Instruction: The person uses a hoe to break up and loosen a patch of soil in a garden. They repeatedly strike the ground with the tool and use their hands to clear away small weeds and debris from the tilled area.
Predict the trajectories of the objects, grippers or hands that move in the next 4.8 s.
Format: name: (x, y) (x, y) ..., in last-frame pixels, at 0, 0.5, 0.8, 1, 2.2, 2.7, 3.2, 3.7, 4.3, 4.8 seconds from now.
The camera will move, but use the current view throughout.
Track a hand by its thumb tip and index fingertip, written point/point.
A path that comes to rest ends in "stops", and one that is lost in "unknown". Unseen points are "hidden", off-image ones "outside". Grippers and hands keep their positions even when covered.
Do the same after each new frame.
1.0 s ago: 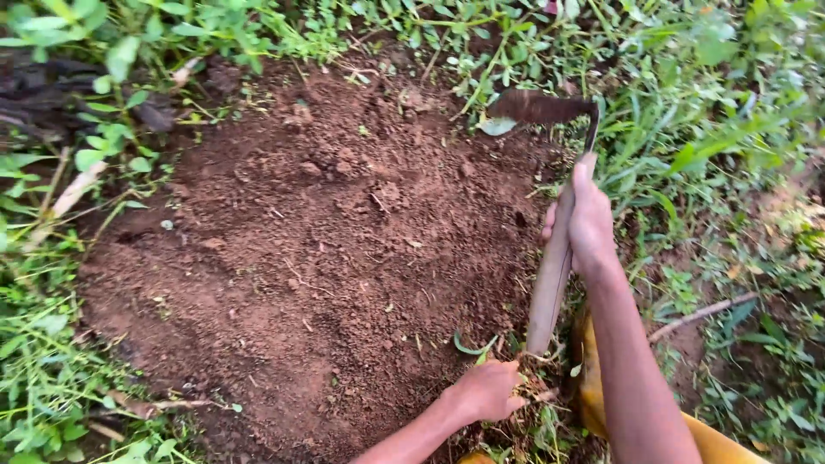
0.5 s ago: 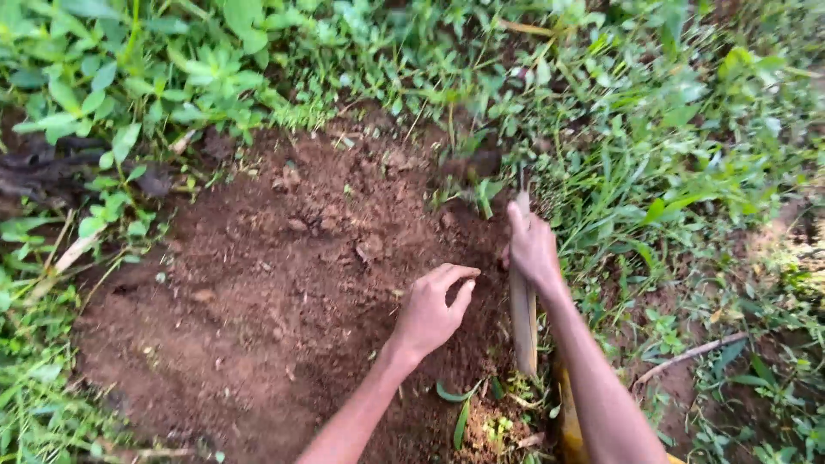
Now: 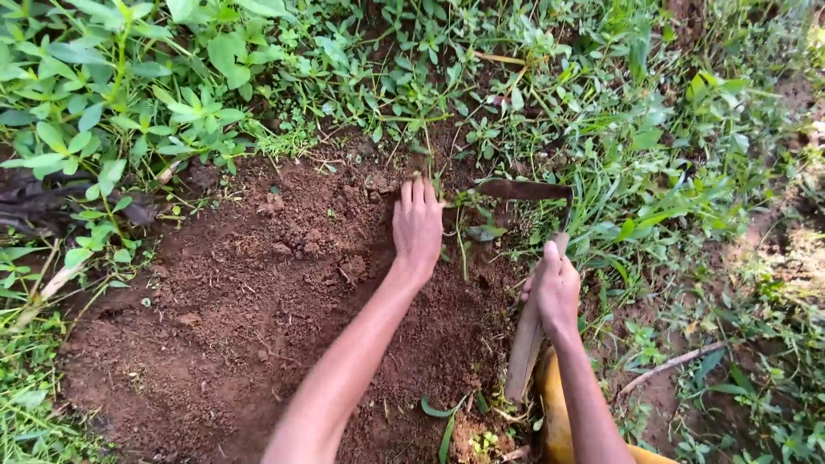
hand hoe with wooden handle: (548, 264) (511, 222) (523, 234) (530, 238) (546, 296) (540, 272) (553, 294) (533, 246) (527, 229) (516, 234)
leafy weed sprig: (458, 213) (458, 213) (458, 213) (458, 213) (445, 226) (482, 256) (505, 305) hidden hidden hidden
left hand: (434, 204)/(430, 186) (428, 196)/(419, 183) (427, 199)/(423, 183) (434, 190)/(436, 172) (442, 255)/(446, 243) (473, 332)/(478, 325) (451, 235)/(448, 233) (437, 217)/(437, 212) stops
right hand: (552, 243)/(531, 265) (501, 195)/(495, 214) (513, 206)/(507, 230) (520, 211)/(514, 234) (543, 264)/(531, 289) (530, 238)/(524, 260) (546, 260)/(536, 287) (515, 229)/(517, 238) (515, 210)/(513, 212) (502, 226)/(504, 230)

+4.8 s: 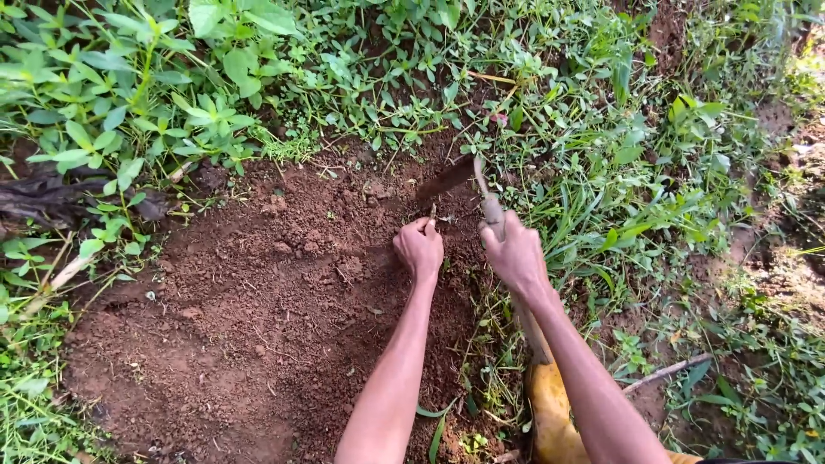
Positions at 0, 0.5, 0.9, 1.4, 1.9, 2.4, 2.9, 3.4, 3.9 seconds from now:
hand hoe with wooden handle: (503, 238) (511, 235) (496, 252) (503, 272) (581, 371) (571, 299) (578, 266) (541, 259) (569, 299)
short root piece: (432, 214) (434, 216) (435, 219) (444, 251) (504, 338) hidden hidden hidden hidden
left hand: (428, 226)/(431, 219) (432, 231)/(435, 224) (433, 232)/(432, 225) (441, 266)/(448, 265) (506, 351)/(510, 359) (515, 330)/(509, 315) (563, 310)/(534, 296) (582, 311)/(536, 304) (610, 339)/(554, 321)
right hand: (490, 231)/(491, 235) (495, 228)/(495, 232) (482, 243)/(495, 236) (482, 264)/(492, 266) (564, 348)/(562, 359) (546, 277)/(542, 286) (552, 260)/(557, 262) (512, 253)/(524, 263) (544, 297)/(558, 301)

